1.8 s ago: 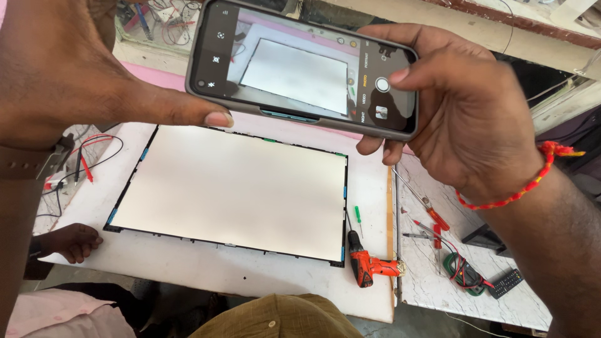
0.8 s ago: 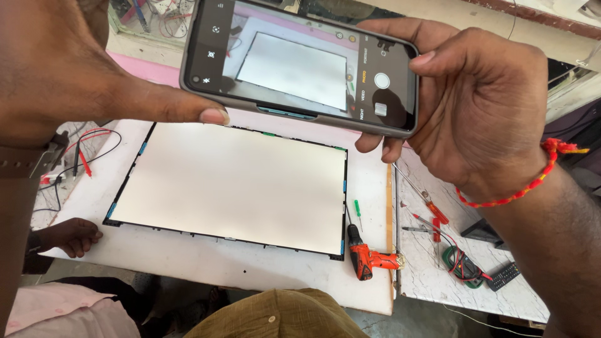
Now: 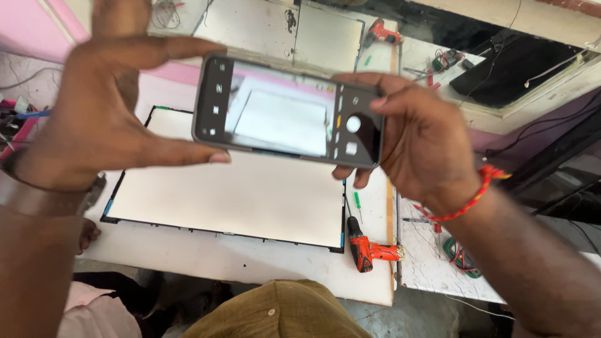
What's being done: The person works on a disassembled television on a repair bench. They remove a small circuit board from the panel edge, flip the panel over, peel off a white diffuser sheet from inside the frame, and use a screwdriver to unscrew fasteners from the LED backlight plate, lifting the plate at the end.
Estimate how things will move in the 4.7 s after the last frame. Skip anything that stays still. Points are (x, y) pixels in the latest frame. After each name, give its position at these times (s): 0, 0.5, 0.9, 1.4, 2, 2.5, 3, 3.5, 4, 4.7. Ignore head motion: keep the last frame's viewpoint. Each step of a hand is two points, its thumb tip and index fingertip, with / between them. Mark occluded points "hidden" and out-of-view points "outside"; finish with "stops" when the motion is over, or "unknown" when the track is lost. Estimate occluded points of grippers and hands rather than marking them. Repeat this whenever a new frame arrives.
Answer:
smartphone in grey case: (289, 111) (262, 203) (257, 223) (264, 238) (276, 296) hidden hidden hidden hidden hidden
blue plastic clip: (342, 239) (342, 239) (342, 239) (342, 239) (342, 239) (342, 239) (342, 239) (342, 239) (326, 242) (306, 246)
left hand: (221, 162)/(221, 65) (212, 235)/(218, 167) (208, 257)/(217, 191) (218, 269)/(234, 203) (233, 322)/(278, 238) outside outside (281, 292)/(277, 262) (287, 289)/(289, 266) (317, 243)/(323, 257)
right hand: (389, 102)/(335, 88) (336, 202)/(296, 183) (322, 227)/(290, 205) (330, 243)/(296, 223) (292, 270)/(264, 307) outside outside (344, 279)/(350, 259) (356, 273)/(360, 272) (354, 203)/(359, 185)

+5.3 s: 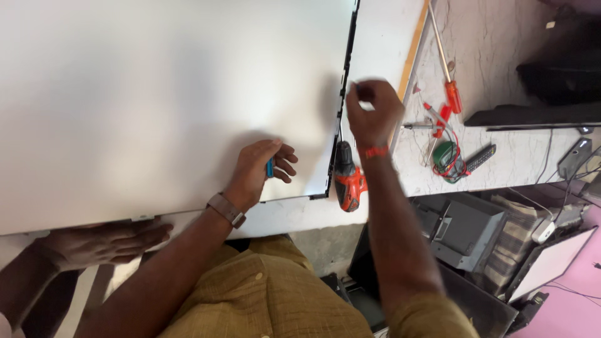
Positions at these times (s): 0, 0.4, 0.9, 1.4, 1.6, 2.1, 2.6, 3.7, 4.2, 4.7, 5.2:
blue plastic clip: (269, 168) (262, 169) (247, 180) (252, 178) (246, 162) (207, 107) (184, 112) (136, 91) (39, 150) (51, 149) (76, 139)
blue plastic clip: (297, 128) (265, 167) (248, 177) (250, 175) (241, 157) (179, 92) (158, 101) (89, 84) outside outside (3, 147)
green plastic clip: outside outside outside outside outside (277, 31) (146, 80) (73, 75) outside outside outside
green plastic clip: outside outside outside outside outside outside outside (104, 90) (7, 157) outside (27, 153)
left hand: (277, 139)/(290, 152) (271, 138)/(282, 154) (258, 153)/(270, 165) (265, 151)/(277, 162) (255, 135)/(273, 145) (201, 76)/(236, 81) (193, 74)/(213, 98) (138, 55)/(170, 62) (63, 112)/(99, 118) (72, 110)/(106, 115) (90, 108)/(121, 111)
right hand: (352, 82)/(359, 84) (345, 43)/(356, 37) outside outside outside/(400, 1) (331, 65)/(320, 64) outside (178, 13)/(178, 12) outside unknown

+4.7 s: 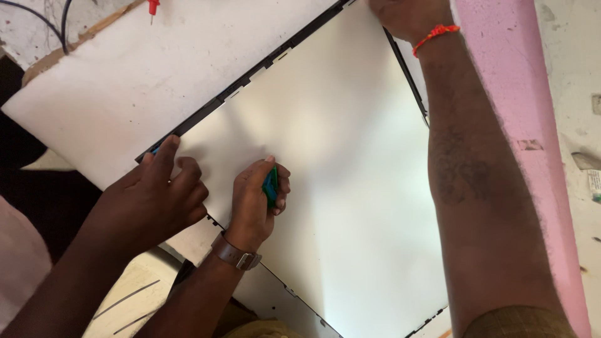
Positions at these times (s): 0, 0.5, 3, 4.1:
left hand: (270, 158)/(282, 177) (276, 162)/(288, 180) (262, 232)/(269, 192) (285, 301)/(294, 288)

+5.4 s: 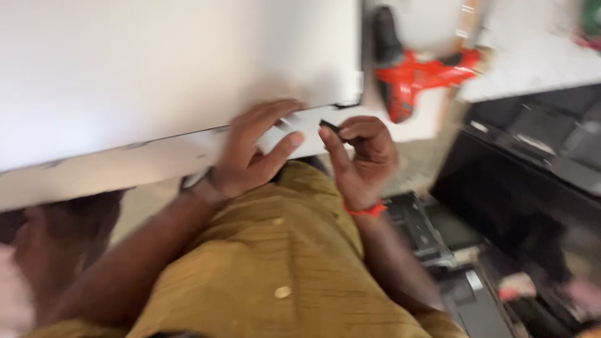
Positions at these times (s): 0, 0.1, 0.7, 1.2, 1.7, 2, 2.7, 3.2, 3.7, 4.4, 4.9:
glossy white diffuser sheet: (169, 61) (169, 61) (169, 61) (169, 61) (169, 61) (169, 61) (169, 61) (169, 61) (169, 61) outside outside
left hand: (295, 129)/(299, 108) (272, 107)/(295, 112) outside (40, 155)/outside outside (90, 183)/(139, 155) (131, 200)/(148, 174) (181, 113)/(156, 93) outside outside outside
right hand: (320, 129)/(339, 127) (295, 149)/(307, 124) (393, 60)/(414, 42) (401, 54)/(427, 34) (396, 53)/(423, 42) (388, 48)/(418, 35) (364, 74)/(385, 55) (335, 74)/(352, 61) (318, 104)/(343, 77) (320, 123)/(349, 102) (314, 57)/(343, 25)

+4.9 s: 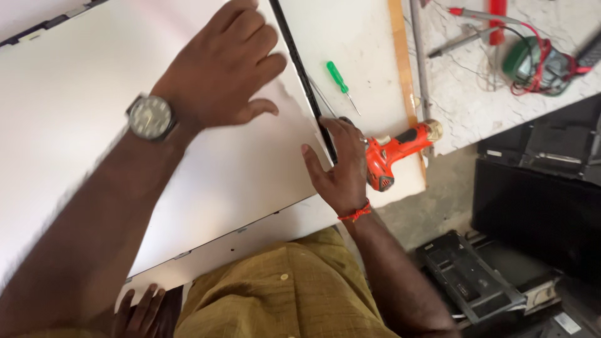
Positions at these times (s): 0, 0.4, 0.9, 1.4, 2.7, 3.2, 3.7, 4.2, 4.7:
glossy white diffuser sheet: (160, 150) (115, 169) (128, 171) (109, 217) outside outside outside hidden outside
left hand: (270, 116)/(267, 70) (227, 151)/(198, 105) (221, 218)/(206, 214) (222, 194)/(242, 183) unknown
right hand: (308, 148)/(324, 122) (293, 231)/(278, 177) (337, 131)/(323, 99) (410, 74)/(400, 67) outside outside outside outside outside

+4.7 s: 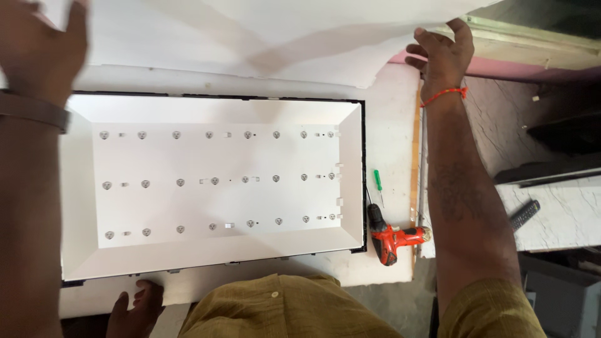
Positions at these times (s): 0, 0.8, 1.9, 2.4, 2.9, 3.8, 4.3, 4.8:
glossy white diffuser sheet: (254, 38) (249, 42) (236, 172) (296, 162) (404, 206) (569, 154) (549, 144) (540, 144)
left hand: (102, 70)/(79, 40) (131, 278)/(134, 275) (113, 186)/(101, 189) unknown
right hand: (421, 33)/(447, 19) (465, 62)/(426, 60) (368, 157)/(374, 148) (436, 236)/(452, 227) (525, 292)/(542, 289) outside outside outside

